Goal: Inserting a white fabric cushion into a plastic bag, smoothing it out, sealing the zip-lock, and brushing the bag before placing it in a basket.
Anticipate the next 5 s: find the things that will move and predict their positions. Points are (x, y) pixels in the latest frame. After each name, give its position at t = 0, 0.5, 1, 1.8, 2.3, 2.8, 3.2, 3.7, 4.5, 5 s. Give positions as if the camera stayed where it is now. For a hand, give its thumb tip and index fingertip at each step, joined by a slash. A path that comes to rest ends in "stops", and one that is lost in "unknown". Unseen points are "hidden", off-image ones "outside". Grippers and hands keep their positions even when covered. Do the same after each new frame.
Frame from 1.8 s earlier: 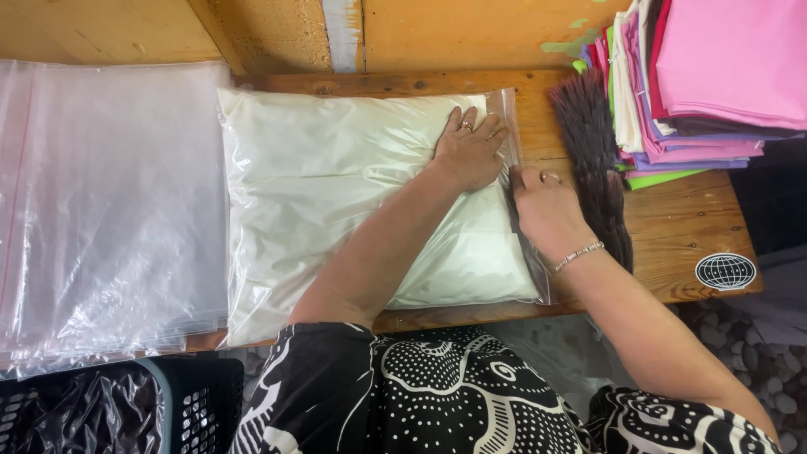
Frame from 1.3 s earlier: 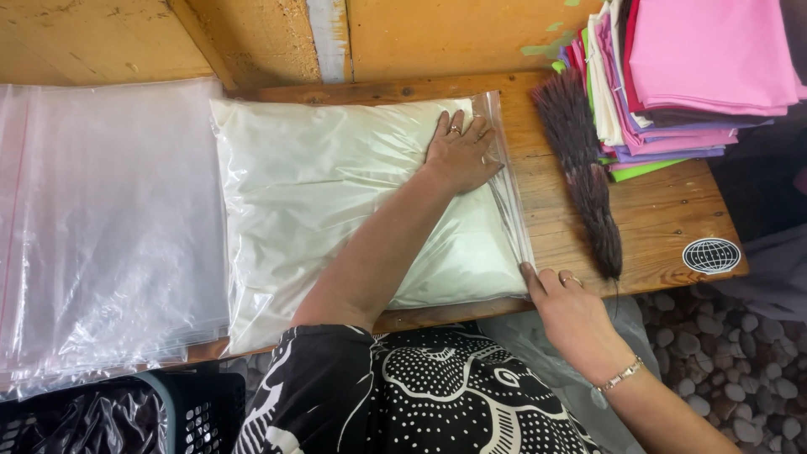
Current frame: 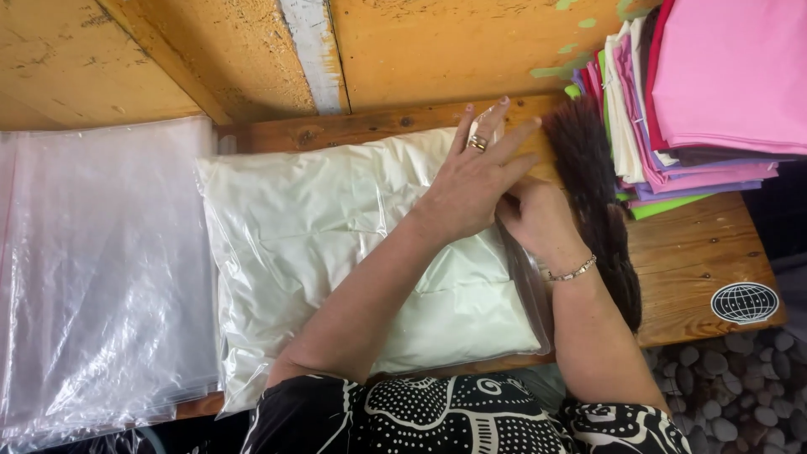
left hand: (488, 188)/(532, 161) (484, 188)/(479, 187) (487, 189)/(477, 187) (508, 222)/(508, 219) (507, 222)/(507, 219) (500, 213)/(495, 226) (506, 217)/(502, 224) (527, 216)/(512, 212) (500, 200)/(495, 172) (506, 191)/(499, 183)
right hand: (494, 196)/(499, 197) (493, 201)/(497, 198) (511, 219)/(514, 220) (529, 266)/(530, 266) (533, 294)/(539, 296) (550, 350)/(557, 364) (550, 349)/(555, 357) (540, 286)/(539, 287) (512, 266)/(516, 268) (520, 207)/(519, 208)

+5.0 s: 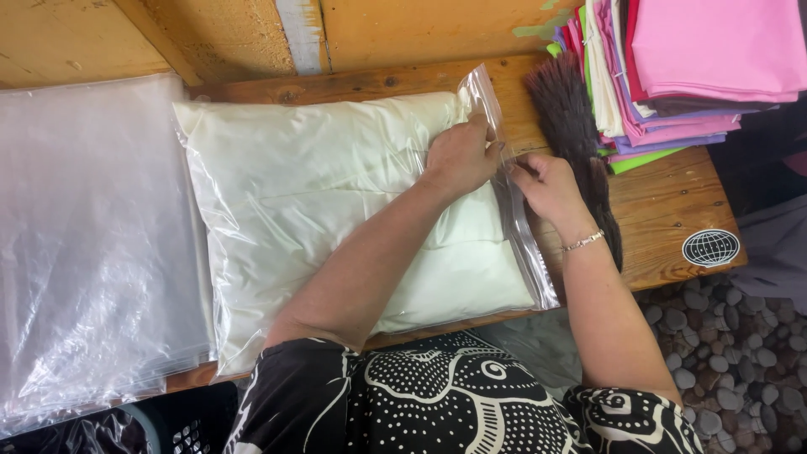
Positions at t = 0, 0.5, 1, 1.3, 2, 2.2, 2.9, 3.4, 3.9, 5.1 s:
left hand: (497, 147)/(489, 140) (495, 139)/(481, 137) (494, 145)/(483, 140) (486, 139)/(484, 140) (484, 141)/(479, 151) (484, 140)/(481, 151) (488, 144)/(483, 152) (487, 149)/(493, 150) (486, 150)/(489, 152) (523, 162)/(491, 182)
right hand: (509, 166)/(507, 168) (493, 166)/(496, 165) (486, 169)/(490, 171) (490, 149)/(492, 153) (494, 150)/(495, 154) (493, 147)/(493, 151) (500, 153)/(496, 151) (504, 153)/(501, 158) (515, 211)/(517, 214) (590, 228)/(608, 215)

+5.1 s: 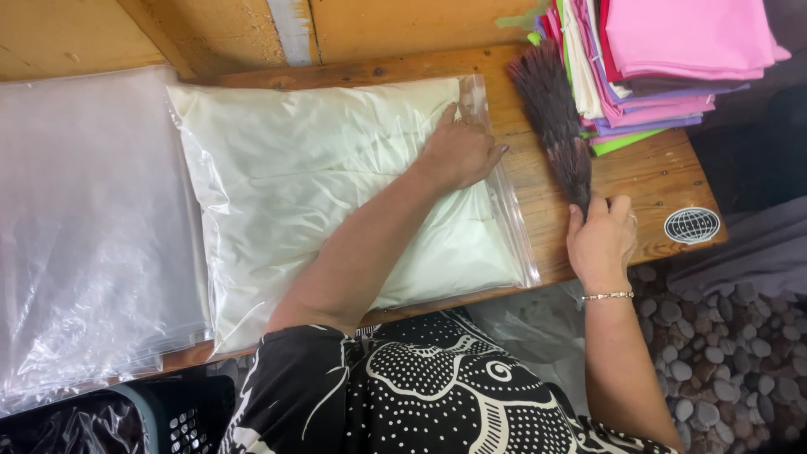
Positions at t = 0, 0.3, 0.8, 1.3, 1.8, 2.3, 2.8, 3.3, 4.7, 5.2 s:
white cushion in clear zip-lock bag: (353, 202) (352, 213) (364, 221) (348, 213) (355, 212) (355, 212) (339, 219) (358, 206) (383, 193) (376, 195)
dark feather duster: (562, 139) (553, 123) (446, 175) (508, 144) (330, 230) (307, 244) (467, 124) (496, 141) (445, 205) (525, 297)
left hand: (506, 146)/(477, 168) outside/(456, 32) (433, 145)/(411, 102) (385, 240)/(349, 191) (367, 302)/(299, 197) (334, 277)/(275, 193) (291, 254)/(261, 182) (370, 229)/(324, 176) (352, 113)/(323, 115) (354, 138)/(307, 96)
right hand: (575, 209)/(591, 196) (574, 206)/(584, 213) (479, 250)/(486, 220) (523, 223)/(531, 204) (402, 287)/(389, 259) (385, 297)/(374, 273) (498, 216)/(502, 184) (521, 216)/(526, 203) (507, 287)/(508, 260) (577, 339)/(572, 312)

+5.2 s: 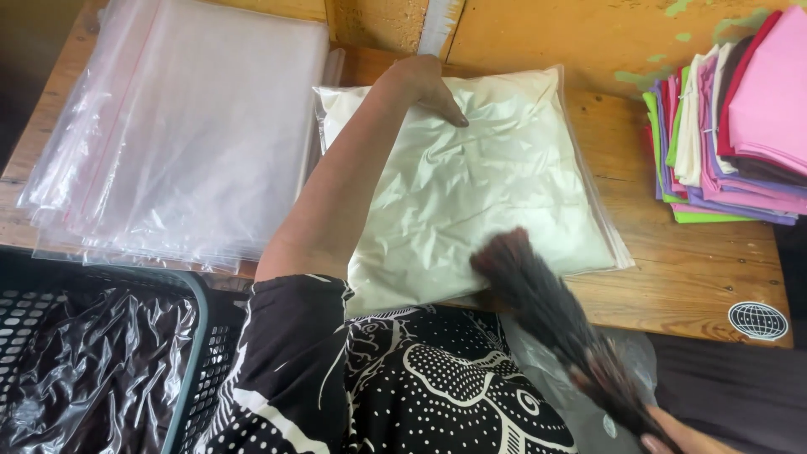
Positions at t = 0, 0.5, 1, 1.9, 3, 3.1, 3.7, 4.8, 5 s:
white cushion in clear zip-lock bag: (462, 187) (532, 86) (492, 169) (481, 176) (490, 175) (490, 175) (490, 175) (468, 191) (467, 199)
dark feather duster: (565, 330) (550, 254) (547, 330) (594, 172) (513, 139) (447, 166) (428, 230) (598, 181) (589, 128)
left hand: (468, 127)/(434, 81) (583, 114)/(601, 24) (502, 227)/(487, 187) (472, 239)/(441, 159) (469, 247)/(443, 153) (465, 249)/(440, 153) (470, 243)/(452, 160) (450, 267)/(432, 206) (504, 327)/(480, 262)
right hand: (606, 388)/(609, 359) (594, 334)/(595, 318) (630, 419)/(608, 386) (586, 249)/(601, 231) (519, 223)/(525, 199) (475, 265)/(483, 253) (483, 319)/(479, 289) (585, 254)/(590, 255) (570, 206)/(577, 205)

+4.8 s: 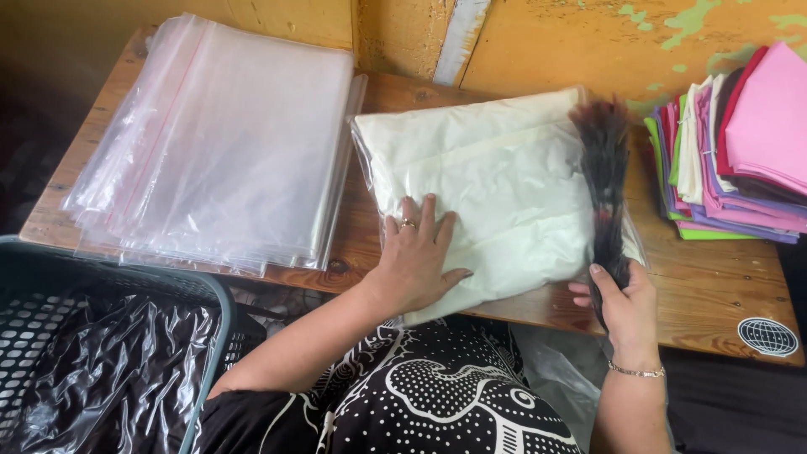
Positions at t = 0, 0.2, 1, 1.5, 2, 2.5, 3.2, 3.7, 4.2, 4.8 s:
dark feather duster: (607, 195) (597, 145) (597, 151) (501, 135) (488, 140) (485, 183) (600, 198) (570, 178) (553, 136) (568, 164)
left hand: (467, 273)/(450, 214) (524, 326)/(497, 267) (479, 212)/(464, 161) (473, 220)/(462, 174) (475, 218)/(462, 174) (473, 217)/(453, 175) (478, 215)/(456, 165) (474, 218)/(438, 154) (473, 222)/(437, 151) (475, 221)/(443, 153)
right hand: (596, 265)/(600, 266) (581, 218)/(587, 218) (624, 222)/(617, 181) (563, 206)/(546, 174) (550, 211)/(536, 178) (526, 272)/(521, 234) (593, 274)/(602, 248) (584, 261)/(589, 229) (562, 194)/(569, 173) (569, 242)/(578, 214)

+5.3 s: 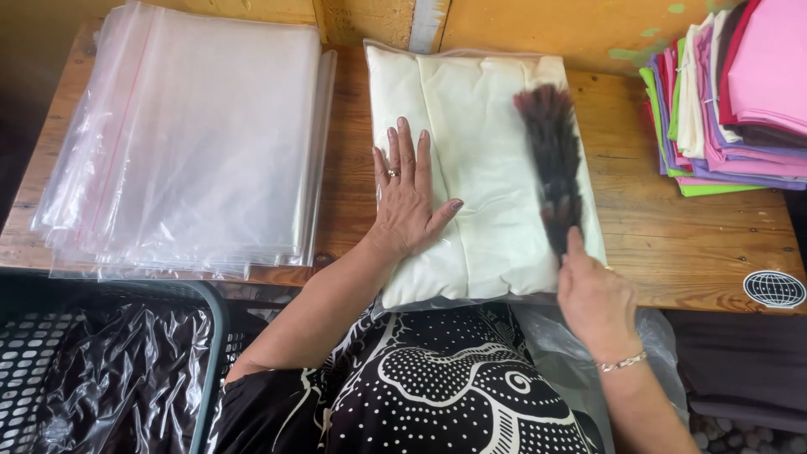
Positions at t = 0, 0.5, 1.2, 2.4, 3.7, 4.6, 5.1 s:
white cushion in clear zip-lock bag: (479, 174) (479, 174) (485, 172) (453, 174) (453, 180) (462, 177) (460, 173)
dark feather duster: (555, 174) (530, 195) (422, 138) (552, 167) (581, 116) (617, 172) (617, 172)
left hand: (459, 199)/(422, 134) (457, 198)/(419, 133) (460, 207)/(418, 134) (499, 277)/(490, 214) (480, 237)/(462, 179) (482, 238)/(459, 180) (416, 197)/(371, 151)
right hand: (566, 262)/(571, 232) (546, 293)/(550, 264) (482, 189)/(474, 173) (583, 260)/(596, 231) (596, 184)/(602, 182) (503, 246)/(529, 188) (559, 222)/(586, 194)

